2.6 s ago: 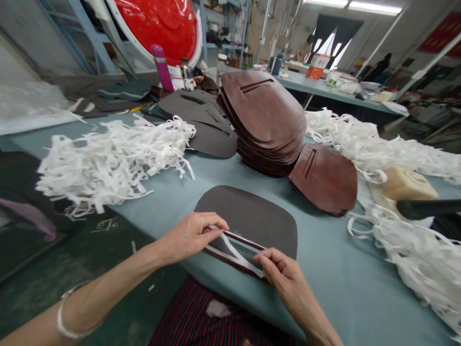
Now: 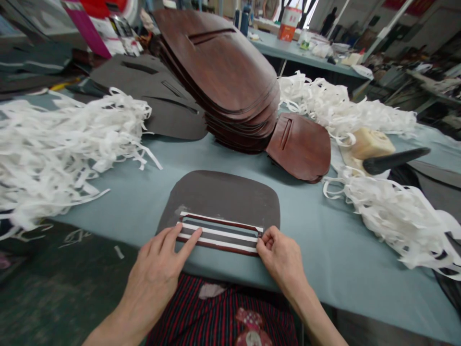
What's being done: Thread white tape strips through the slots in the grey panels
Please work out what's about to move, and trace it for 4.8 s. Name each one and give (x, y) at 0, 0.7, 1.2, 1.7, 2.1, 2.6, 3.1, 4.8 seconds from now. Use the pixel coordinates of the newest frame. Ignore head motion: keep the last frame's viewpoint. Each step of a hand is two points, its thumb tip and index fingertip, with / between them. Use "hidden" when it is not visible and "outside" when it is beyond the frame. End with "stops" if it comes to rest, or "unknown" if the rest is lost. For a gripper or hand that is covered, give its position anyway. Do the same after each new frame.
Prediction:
slotted leather panel, grey back and brown face: (222, 210) (229, 205) (231, 210) (231, 213) (230, 207) (230, 212) hidden (309, 141)
white tape strip: (220, 233) (217, 221) (209, 216) (222, 227) hidden hidden hidden hidden
left hand: (171, 253)/(199, 229) (193, 220)/(197, 210) (191, 223)/(192, 211) (190, 222)/(193, 207) (193, 224)/(194, 209) (196, 229)/(200, 213) unknown
right hand: (265, 241)/(264, 246) (243, 222)/(242, 226) (225, 217)/(224, 222) (215, 228)/(210, 220) (261, 258)/(252, 247) (252, 275)/(251, 257) (361, 258)/(375, 247) (426, 179)/(436, 176)

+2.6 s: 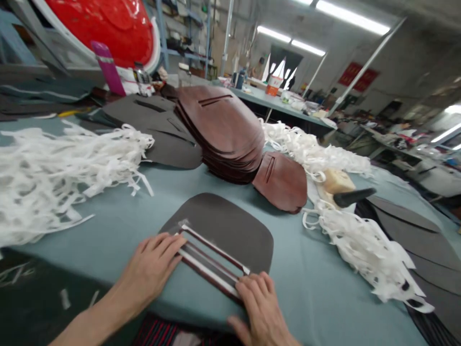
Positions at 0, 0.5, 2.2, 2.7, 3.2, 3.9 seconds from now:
slotted leather panel, grey back and brown face: (218, 240) hidden (287, 177) stops
slotted leather panel, dark grey back: (403, 212) (403, 212) (414, 207) outside outside (268, 280)
right hand: (235, 309)/(235, 289) (334, 287)/(343, 274) (381, 212)/(388, 210) unknown

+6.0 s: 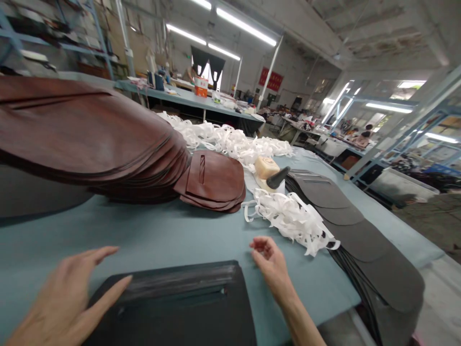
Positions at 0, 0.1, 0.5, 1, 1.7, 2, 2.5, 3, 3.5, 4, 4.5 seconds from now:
slotted leather panel, dark grey back: (176, 309) (176, 309) (176, 309) (176, 309) (176, 309) (176, 309) (176, 309) (176, 309) (176, 309) outside outside
white tape strip: hidden hidden (253, 219) (199, 245) (176, 284) (179, 277) (180, 276) (177, 275) (158, 278) (189, 276) (170, 281)
right hand: (253, 251)/(254, 242) (266, 235)/(263, 229) (258, 222)/(254, 215) (244, 231)/(235, 223) (222, 278)/(225, 281) (224, 270)/(230, 278) (229, 267)/(231, 275) (233, 266)/(234, 270) (196, 278)/(190, 280) (157, 270)/(143, 275) (187, 284)/(178, 277)

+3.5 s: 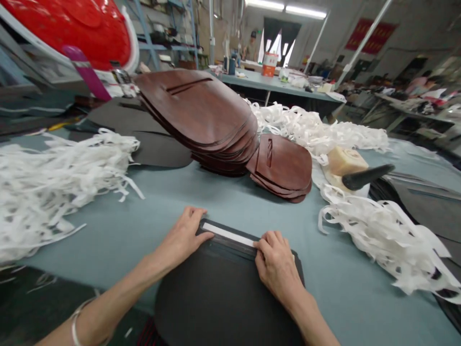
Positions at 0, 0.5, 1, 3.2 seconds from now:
slotted leather panel, dark grey back: (227, 288) (224, 284) (227, 298) hidden
white tape strip: (232, 235) (255, 245) (241, 242) hidden
left hand: (211, 230)/(208, 214) (210, 223)/(216, 223) (209, 240)/(218, 226) (131, 193)/(138, 192)
right hand: (261, 249)/(255, 249) (232, 230)/(223, 229) (253, 251)/(246, 242) unknown

